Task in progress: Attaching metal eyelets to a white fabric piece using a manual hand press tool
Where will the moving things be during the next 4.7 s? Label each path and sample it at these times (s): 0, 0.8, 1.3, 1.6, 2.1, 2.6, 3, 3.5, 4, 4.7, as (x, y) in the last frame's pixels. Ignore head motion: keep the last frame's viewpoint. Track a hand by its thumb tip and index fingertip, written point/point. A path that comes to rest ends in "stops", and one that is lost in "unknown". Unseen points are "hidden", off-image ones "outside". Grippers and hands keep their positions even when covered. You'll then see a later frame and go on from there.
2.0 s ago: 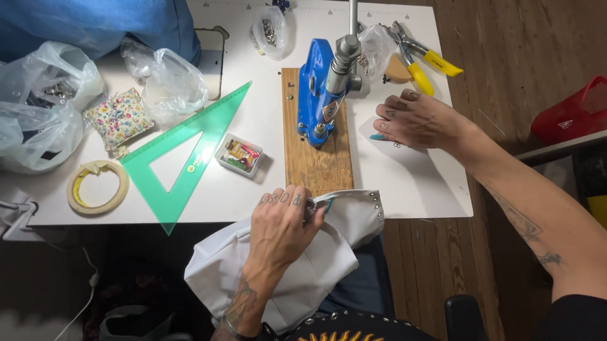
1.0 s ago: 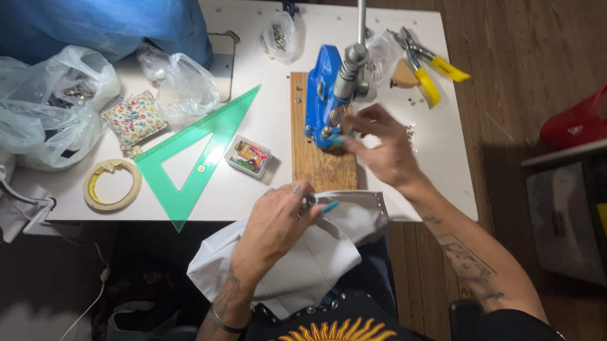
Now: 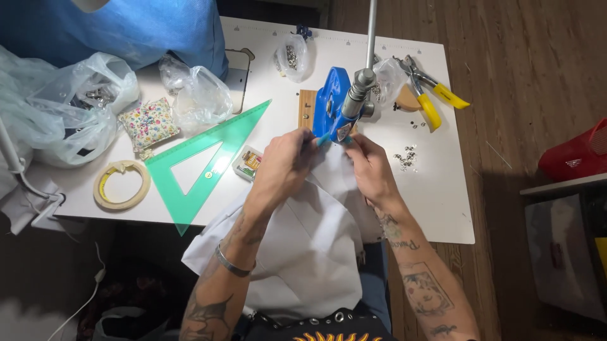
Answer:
white fabric piece: (299, 237) (300, 230) (309, 222) (313, 221) (314, 230) (310, 228) (311, 227) (312, 229) (302, 233) (303, 229)
right hand: (348, 141)/(345, 155) (345, 143)/(343, 153) (361, 140)/(356, 141) (416, 176)/(426, 158) (422, 205)/(419, 187) (431, 214)/(432, 192) (432, 218)/(430, 198) (432, 244)/(430, 242) (337, 144)/(339, 142) (325, 148)/(330, 138)

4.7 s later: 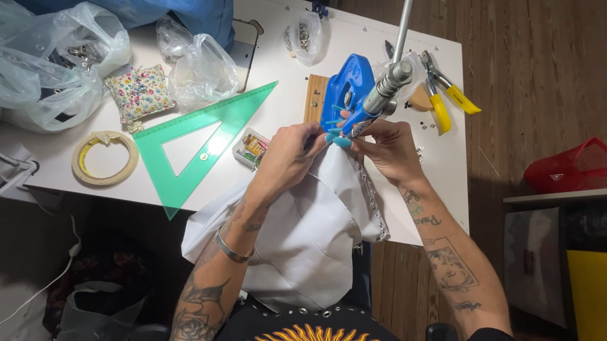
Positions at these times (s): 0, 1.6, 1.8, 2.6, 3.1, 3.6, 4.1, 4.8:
white fabric piece: (303, 227) (299, 220) (300, 223) (300, 228) (308, 229) (317, 261) (309, 258) (307, 257)
metal lever of the blue hand press: (403, 27) (460, 34) (434, 106) (415, 58) (408, 39) stops
left hand: (330, 133)/(324, 146) (316, 137)/(316, 143) (315, 137)/(316, 145) (321, 137)/(319, 141) (333, 153)/(324, 159) (336, 210)/(322, 219) (328, 204)/(312, 213) (332, 201)/(318, 211)
right hand: (335, 144)/(342, 133) outside (577, 97)/(531, 116) unknown

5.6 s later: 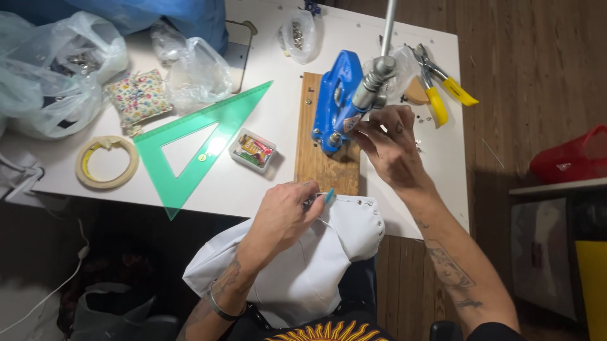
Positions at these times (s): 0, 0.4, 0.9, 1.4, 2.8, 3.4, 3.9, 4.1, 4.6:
white fabric piece: (299, 256) (296, 255) (290, 234) (286, 248) (284, 249) (292, 215) (292, 210) stops
left hand: (326, 195)/(313, 206) (327, 189)/(316, 199) (315, 173)/(311, 176) (312, 195)/(300, 205) (315, 188)/(312, 191) (321, 138)/(318, 141) (316, 133)/(311, 142) stops
right hand: (348, 134)/(354, 131) (342, 136)/(346, 131) (390, 135)/(393, 133) (394, 136)/(402, 136) (362, 155)/(360, 143) (360, 133)/(358, 150) (355, 135)/(354, 149) (353, 135)/(353, 150) (353, 142)/(353, 153)

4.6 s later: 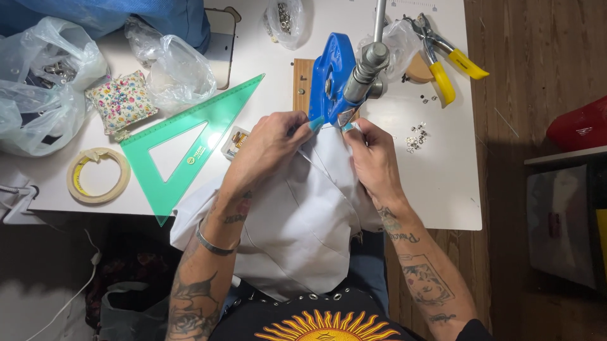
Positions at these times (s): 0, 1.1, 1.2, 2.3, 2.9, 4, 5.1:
white fabric piece: (289, 208) (296, 228) (297, 230) (315, 227) (296, 232) (292, 226) (301, 215)
left hand: (309, 124)/(306, 140) (335, 143)/(336, 109) (344, 141)/(344, 117) (351, 139)/(351, 135) (337, 145)/(338, 130) (341, 154)/(342, 132) unknown
right hand: (348, 134)/(348, 146) (342, 130)/(342, 142) (343, 129)/(343, 141) (414, 231)/(411, 217) (352, 138)/(353, 138) (328, 136)/(335, 132) (330, 130)/(339, 131)

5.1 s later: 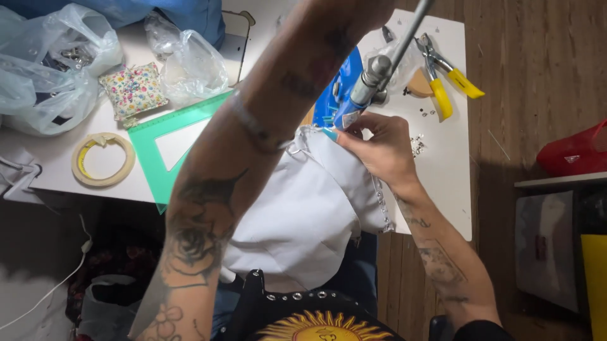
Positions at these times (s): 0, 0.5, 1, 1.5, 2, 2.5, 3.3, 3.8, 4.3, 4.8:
white fabric piece: (299, 208) (302, 232) (284, 206) (318, 208) (300, 203) (300, 222) (305, 243) (301, 246) (296, 254) (291, 262)
metal lever of the blue hand press: hidden (470, 79) (414, 135) (415, 49) (401, 50) stops
small metal eyelet: hidden hidden hidden hidden hidden hidden hidden (413, 143) (348, 135) (335, 139)
right hand: (333, 131)/(341, 133) (331, 133)/(336, 123) (357, 117)/(360, 95) (380, 124)/(385, 109) (360, 124)/(366, 113) (373, 151)/(384, 140) (425, 145)/(432, 149) (418, 143)/(423, 139) (367, 143)/(377, 126) (331, 139)/(339, 129)

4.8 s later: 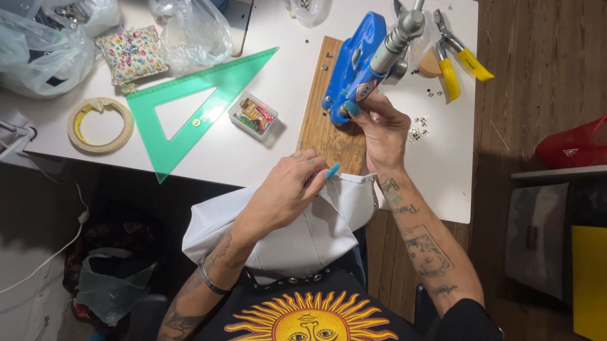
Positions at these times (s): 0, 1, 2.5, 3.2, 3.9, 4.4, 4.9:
white fabric piece: (296, 232) (290, 208) (303, 184) (308, 178) (307, 178) (307, 175) (303, 181)
left hand: (331, 169)/(324, 184) (328, 143)/(330, 143) (334, 98)/(331, 107) stops
right hand: (341, 110)/(350, 100) (358, 148)/(352, 146) (366, 109)/(369, 107) (398, 159)/(392, 142) (388, 115)/(381, 94) (413, 216)/(415, 208) (368, 111)/(370, 112)

